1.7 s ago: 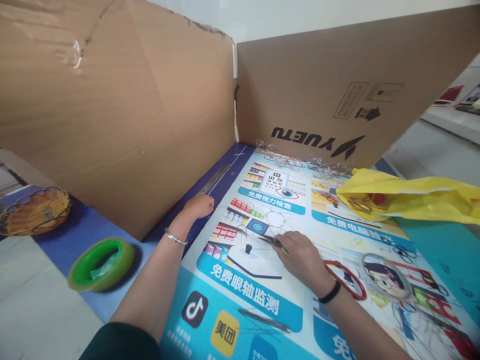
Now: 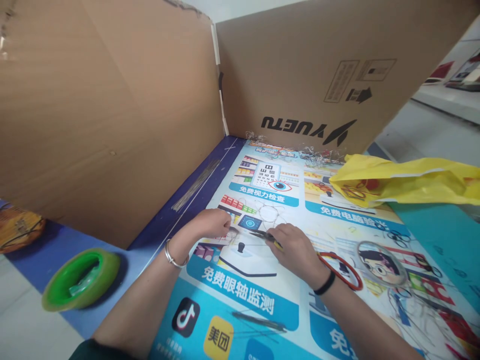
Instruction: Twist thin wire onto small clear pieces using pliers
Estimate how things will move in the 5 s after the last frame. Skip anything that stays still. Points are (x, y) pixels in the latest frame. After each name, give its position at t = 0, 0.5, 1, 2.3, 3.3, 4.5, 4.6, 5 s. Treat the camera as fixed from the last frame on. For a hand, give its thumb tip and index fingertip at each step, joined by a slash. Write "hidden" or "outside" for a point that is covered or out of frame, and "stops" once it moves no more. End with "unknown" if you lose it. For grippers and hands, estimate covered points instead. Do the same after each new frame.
yellow-handled pliers: (268, 237) (267, 237) (276, 228) (271, 230) (271, 232) (270, 234) (272, 230) (266, 236)
left hand: (223, 229)/(223, 233) (232, 225)/(238, 229) (253, 222)/(256, 227) (256, 215)/(252, 219) (257, 216)/(253, 221) (255, 216)/(253, 221) (255, 214)/(251, 218) (260, 218)/(255, 224)
right hand: (270, 241)/(269, 236) (270, 241)/(268, 237) (270, 234)/(270, 233) (283, 231)/(277, 225) (283, 232)/(275, 227) (274, 238)/(274, 233) (275, 234)/(275, 227) (278, 237)/(268, 230)

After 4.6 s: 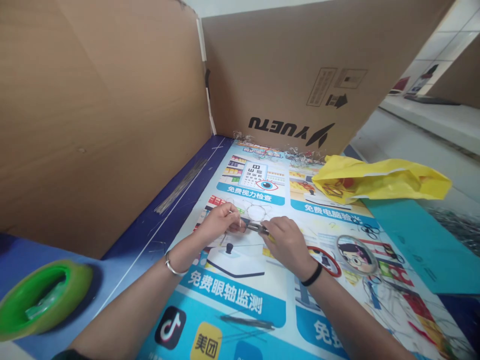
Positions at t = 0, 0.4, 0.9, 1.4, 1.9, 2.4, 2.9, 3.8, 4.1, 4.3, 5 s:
yellow-handled pliers: (259, 229) (254, 236) (253, 237) (252, 237) (253, 238) (254, 238) (255, 241) (255, 237) (255, 238) (255, 238) (257, 233)
left hand: (243, 214)/(239, 219) (248, 218)/(243, 224) (251, 220)/(244, 226) (252, 221)/(243, 228) (250, 220)/(244, 227) (246, 223)/(248, 228) (246, 229)/(251, 235) (220, 217)/(220, 217) (223, 229)/(222, 232) (226, 229)/(225, 232) (227, 225)/(227, 230)
right hand: (263, 233)/(262, 226) (265, 236)/(256, 229) (264, 237)/(255, 230) (264, 237)/(255, 230) (262, 236)/(256, 230) (261, 240)/(258, 237) (258, 246)/(257, 241) (256, 240)/(255, 235) (256, 241)/(255, 236) (256, 240)/(255, 236) (258, 237)/(257, 232)

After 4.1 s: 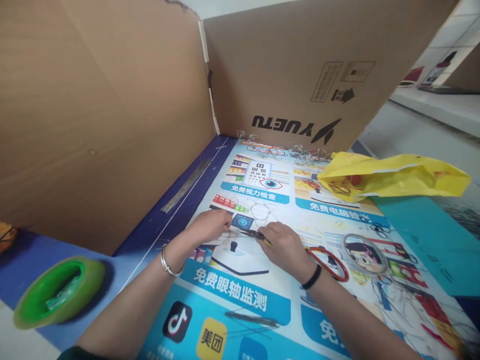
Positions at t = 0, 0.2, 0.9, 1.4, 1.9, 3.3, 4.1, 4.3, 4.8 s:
yellow-handled pliers: (259, 236) (259, 236) (262, 232) (261, 232) (266, 224) (261, 229) stops
left hand: (227, 228)/(226, 231) (231, 227)/(230, 231) (231, 223)/(231, 228) (234, 221)/(233, 227) (239, 214)/(235, 219) (247, 217)/(243, 219) stops
right hand: (260, 239)/(259, 235) (261, 239)/(259, 234) (263, 236)/(261, 231) (263, 236)/(261, 231) (272, 228)/(269, 219) (275, 230)/(265, 223) (275, 231)/(265, 224) (274, 231)/(264, 224) (270, 232)/(266, 229)

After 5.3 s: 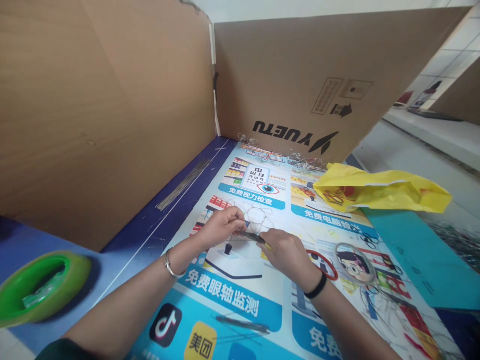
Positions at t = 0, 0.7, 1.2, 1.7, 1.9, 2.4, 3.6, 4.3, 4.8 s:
left hand: (244, 224)/(243, 225) (244, 215)/(244, 222) (251, 224)/(248, 232) (252, 227)/(250, 234) (252, 227)/(249, 235) (252, 224)/(248, 233) (247, 231)/(252, 238) (231, 212)/(235, 214) (230, 219)/(230, 222)
right hand: (262, 244)/(263, 243) (265, 234)/(263, 227) (263, 240)/(256, 232) (263, 240)/(255, 234) (263, 240)/(255, 234) (261, 240)/(256, 236) (257, 245)/(255, 242) (259, 239)/(256, 232) (261, 237)/(257, 231)

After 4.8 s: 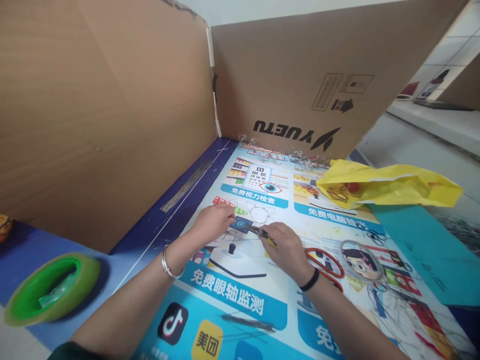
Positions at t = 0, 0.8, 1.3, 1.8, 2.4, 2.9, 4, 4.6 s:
yellow-handled pliers: (262, 233) (266, 228) (279, 219) (273, 223) (271, 229) (273, 227) (268, 226) (268, 226)
left hand: (233, 218)/(233, 221) (235, 221)/(239, 222) (256, 208)/(257, 211) (250, 208)/(253, 210) (249, 211)/(250, 214) (259, 210)/(262, 212) (257, 207)/(254, 213) (257, 208)/(254, 213)
right hand: (264, 236)/(260, 230) (268, 232)/(264, 226) (280, 223)/(277, 217) (274, 227)/(273, 223) (269, 234)/(266, 232) (271, 232)/(273, 237) (279, 228)/(273, 221) (279, 227)/(272, 221)

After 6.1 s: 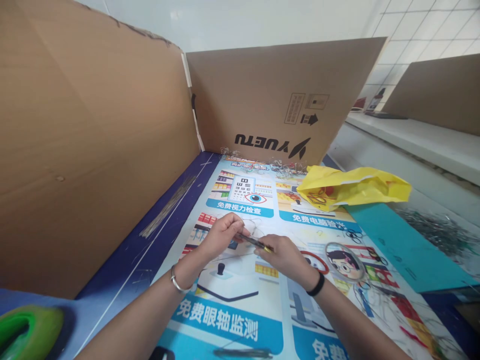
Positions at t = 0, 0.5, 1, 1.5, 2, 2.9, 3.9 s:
left hand: (244, 222)/(244, 227) (241, 221)/(240, 226) (244, 225)/(245, 224) (244, 225)/(246, 226) (246, 227)/(246, 228) (249, 227)/(251, 229) (254, 237)/(261, 242)
right hand: (258, 249)/(261, 254) (261, 241)/(257, 235) (261, 242)/(256, 236) (260, 242)/(254, 236) (260, 243)/(255, 238) (256, 253)/(256, 250) (256, 260)/(253, 257)

